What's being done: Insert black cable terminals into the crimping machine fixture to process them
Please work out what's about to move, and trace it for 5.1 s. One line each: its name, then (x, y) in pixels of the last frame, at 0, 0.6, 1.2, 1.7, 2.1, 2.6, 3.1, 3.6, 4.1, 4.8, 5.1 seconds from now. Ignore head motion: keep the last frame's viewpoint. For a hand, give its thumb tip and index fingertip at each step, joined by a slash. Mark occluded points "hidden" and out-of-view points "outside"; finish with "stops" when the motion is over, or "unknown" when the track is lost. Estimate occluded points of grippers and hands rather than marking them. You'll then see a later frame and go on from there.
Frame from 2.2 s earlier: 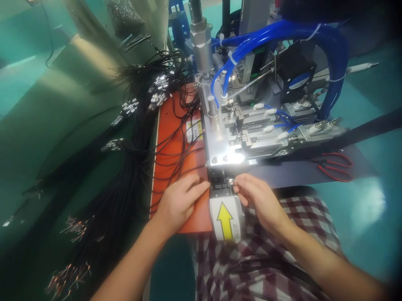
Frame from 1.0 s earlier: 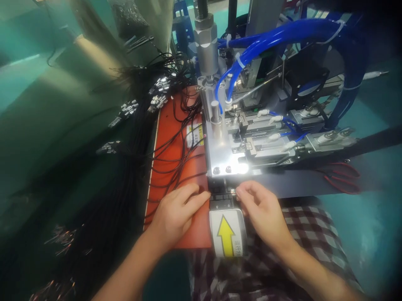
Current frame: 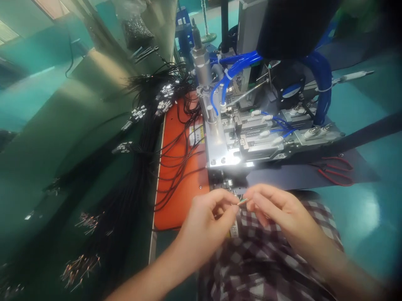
black cable with metal terminal: (241, 202) (243, 205) (249, 214) (254, 223) (250, 219) (253, 225) (254, 229) (251, 222) (245, 220) (242, 209) (237, 208)
left hand: (238, 208)/(243, 210) (244, 210)/(244, 211) (250, 215)/(245, 221) (254, 224)/(252, 230) (251, 218)/(247, 224) (252, 218)/(247, 227) (253, 220)/(246, 234) (250, 216)/(246, 224) (244, 210)/(240, 217) (241, 204)/(239, 206) (236, 205)/(233, 210)
right hand: (248, 194)/(246, 206) (246, 201)/(249, 213) (254, 216)/(255, 219) (255, 223)/(256, 226) (248, 222)/(255, 231) (256, 217)/(258, 221) (251, 219)/(256, 230) (253, 209)/(254, 217) (243, 209)/(249, 228) (241, 205)/(248, 218) (245, 210)/(246, 223)

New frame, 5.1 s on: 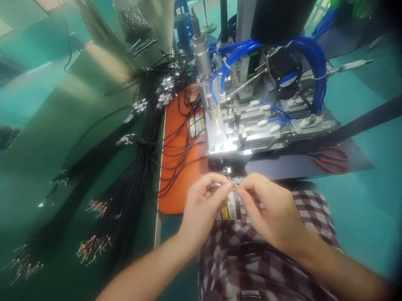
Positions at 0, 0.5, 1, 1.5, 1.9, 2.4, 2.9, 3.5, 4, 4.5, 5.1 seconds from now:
black cable with metal terminal: (233, 188) (231, 184) (234, 188) (230, 188) (231, 177) (226, 170) (225, 170) (228, 167) stops
left hand: (233, 185)/(230, 190) (235, 184)/(232, 191) (234, 185)/(233, 194) (232, 181)/(229, 187) (228, 175)/(230, 179) (224, 172)/(227, 175) (221, 175)/(224, 172) (217, 176)/(228, 171) (217, 177)/(226, 172) (217, 177)/(226, 171) (216, 175)/(225, 169)
right hand: (240, 190)/(241, 201) (234, 181)/(232, 181) (235, 182)/(236, 190) (234, 182)/(237, 195) (233, 171)/(241, 183) (229, 169)/(236, 182) (231, 166)/(236, 178) (236, 170)/(237, 175) (232, 170)/(234, 175) stops

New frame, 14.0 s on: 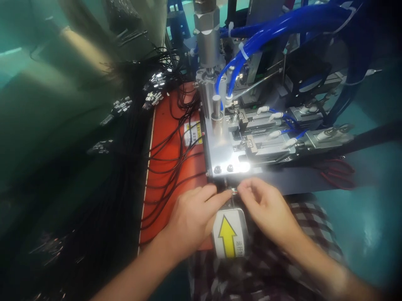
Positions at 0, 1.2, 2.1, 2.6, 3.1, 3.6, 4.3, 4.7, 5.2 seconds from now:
right hand: (239, 187)/(239, 195) (238, 186)/(240, 194) (241, 189)/(244, 199) (240, 189)/(238, 195) (240, 179)/(244, 197) (238, 185)/(240, 196) (241, 184)/(241, 200) (241, 190)/(243, 200) (242, 185)/(241, 193)

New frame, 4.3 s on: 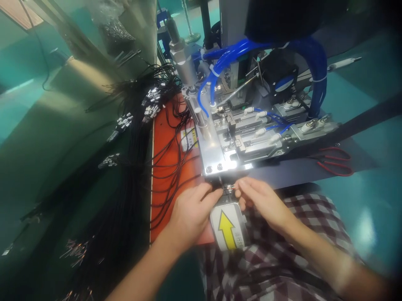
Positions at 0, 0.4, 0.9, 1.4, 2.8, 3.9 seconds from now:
black cable with metal terminal: (227, 188) (228, 188) (228, 187) (230, 187) (230, 188) (212, 197)
left hand: (214, 197)/(222, 191) (214, 198)/(222, 192) (216, 198)/(223, 192) (211, 201)/(226, 189) (217, 201)/(227, 190) (186, 208)/(193, 206)

